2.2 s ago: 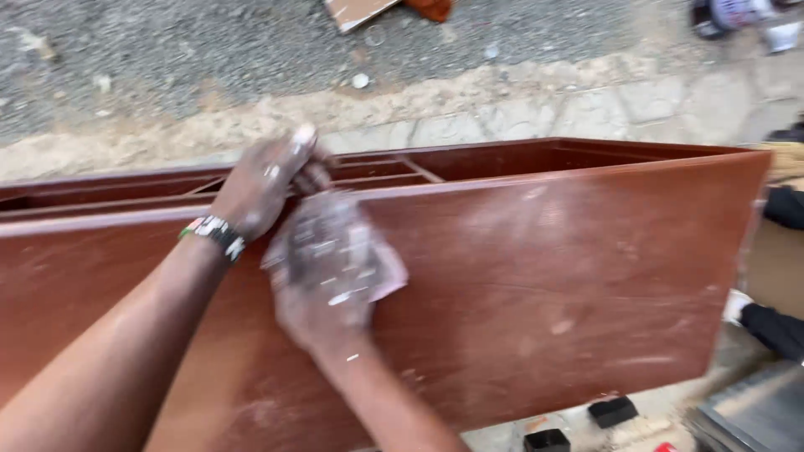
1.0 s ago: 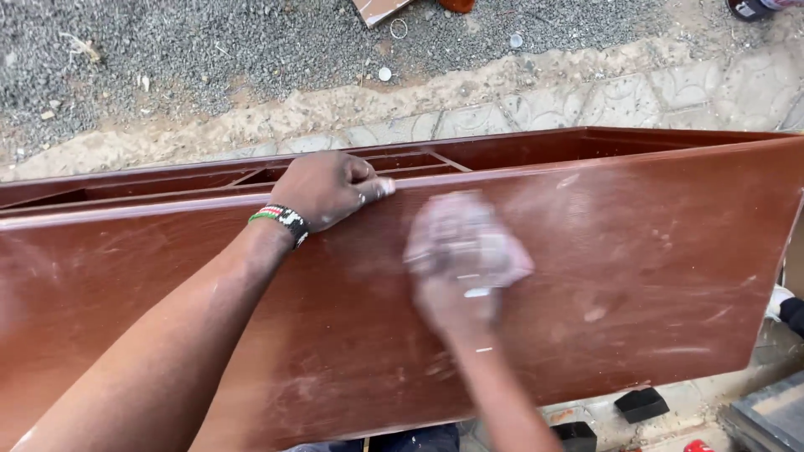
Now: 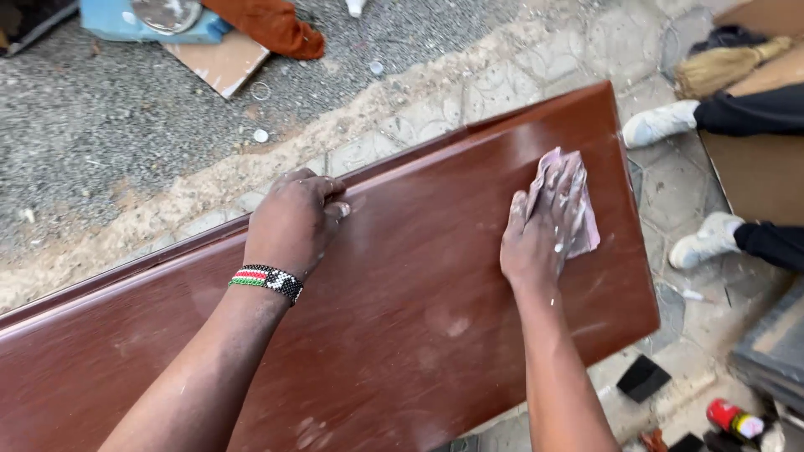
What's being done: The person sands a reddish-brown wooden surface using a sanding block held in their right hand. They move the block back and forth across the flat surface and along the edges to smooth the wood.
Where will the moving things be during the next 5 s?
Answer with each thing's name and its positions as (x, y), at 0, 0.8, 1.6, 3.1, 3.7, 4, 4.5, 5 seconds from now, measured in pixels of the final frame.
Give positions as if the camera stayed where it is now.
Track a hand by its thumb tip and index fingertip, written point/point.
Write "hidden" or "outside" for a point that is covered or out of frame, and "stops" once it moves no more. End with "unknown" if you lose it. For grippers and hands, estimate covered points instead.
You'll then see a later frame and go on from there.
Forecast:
folded pink-grey sandpaper pad: (564, 203) (244, 237) (345, 192) (357, 272) (378, 380) (635, 304) (619, 333) (586, 343)
left hand: (338, 209)/(344, 191) (204, 284)/(186, 233) (144, 284)/(151, 281) (360, 159)/(371, 160) (414, 223)/(407, 258) (416, 287)/(406, 315) (447, 349)/(427, 380) (502, 380)/(468, 393)
right hand: (512, 193)/(542, 178) (239, 255)/(235, 238) (345, 220)/(313, 203) (344, 287)/(345, 254) (387, 389)/(379, 358) (591, 295)/(614, 297) (567, 327)/(607, 321) (556, 364)/(571, 364)

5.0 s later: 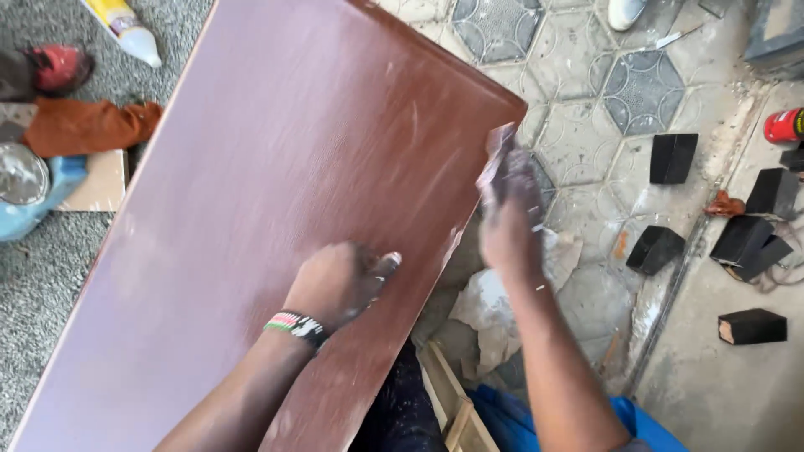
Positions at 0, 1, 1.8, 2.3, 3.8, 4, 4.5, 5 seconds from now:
folded pink-grey sandpaper pad: (502, 167) (446, 280) (446, 257) (471, 219) (476, 262) (446, 276) (440, 283) (467, 260)
left hand: (393, 260)/(373, 290) (418, 251)/(396, 277) (420, 236)/(393, 269) (403, 247)/(396, 266) (396, 237)/(388, 253) (404, 238)/(388, 256) stops
right hand: (487, 207)/(506, 197) (442, 245)/(459, 247) (445, 235)/(459, 238) (461, 188)/(478, 193) (474, 270)/(483, 266) (449, 267)/(454, 264) (439, 260)/(455, 263) (477, 242)/(516, 228)

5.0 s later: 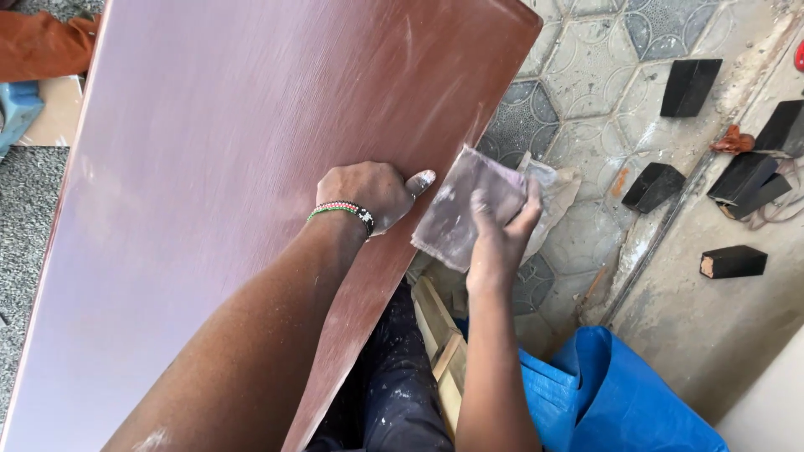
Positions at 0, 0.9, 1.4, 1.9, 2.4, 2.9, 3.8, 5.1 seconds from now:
folded pink-grey sandpaper pad: (467, 207) (447, 207) (431, 237) (443, 241) (465, 182) (434, 230) (430, 252) (508, 166)
left hand: (399, 188)/(388, 208) (416, 178)/(384, 215) (405, 188)/(384, 209) (401, 188)/(385, 211) (400, 192)/(384, 210) (405, 187)/(384, 207) (399, 196)/(383, 211) (424, 174)/(384, 211)
right hand: (478, 189)/(520, 173) (443, 171)/(456, 172) (431, 196)/(448, 196) (435, 202)/(446, 202) (462, 160)/(472, 161) (440, 191)/(452, 194) (432, 209)/(441, 207) (503, 149)/(520, 146)

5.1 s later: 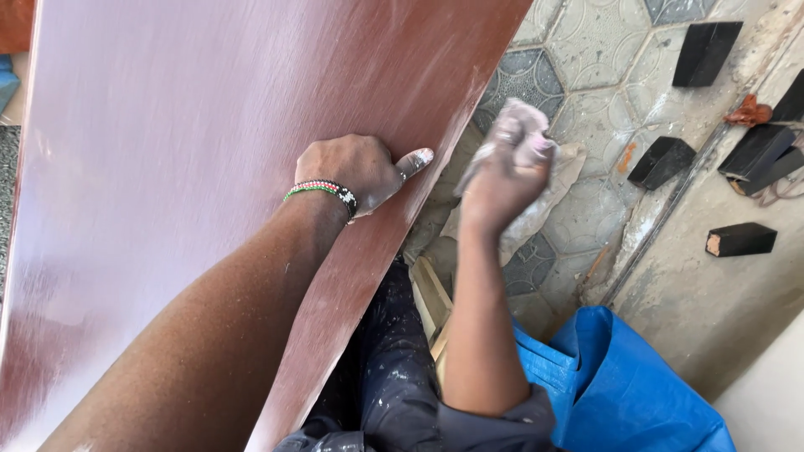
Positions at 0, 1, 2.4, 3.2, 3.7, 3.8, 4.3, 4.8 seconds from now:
folded pink-grey sandpaper pad: (507, 141) (459, 210) (446, 188) (465, 155) (513, 102) (537, 95) (459, 203) (428, 192)
right hand: (502, 122)/(520, 118) (444, 207)/(442, 189) (444, 158)/(459, 152) (452, 143)/(474, 133) (512, 85)/(526, 86) (537, 89)/(553, 79) (463, 182)/(472, 179) (440, 154)/(468, 156)

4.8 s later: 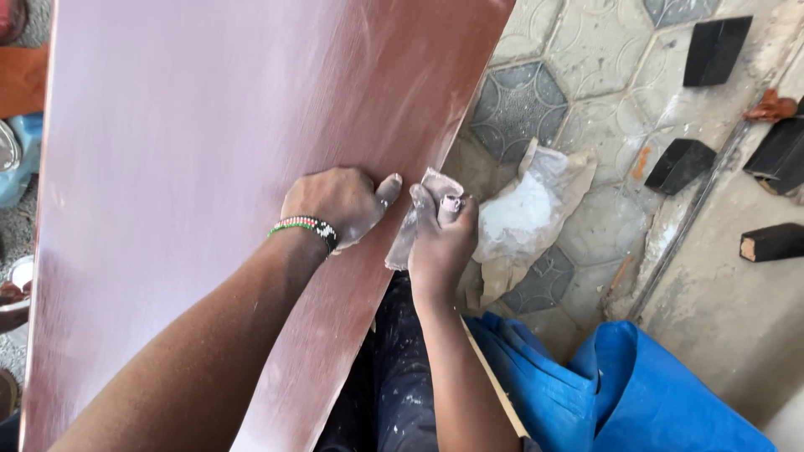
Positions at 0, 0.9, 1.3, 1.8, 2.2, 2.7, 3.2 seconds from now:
folded pink-grey sandpaper pad: (423, 216) (431, 237) (435, 206) (437, 196) (450, 185) (423, 218) (430, 220)
right hand: (432, 178)/(462, 177) (426, 212)/(441, 216) (438, 178)/(446, 179) (430, 179)/(442, 179) (441, 166)/(451, 166) (423, 188)/(447, 190) (425, 193)/(444, 195)

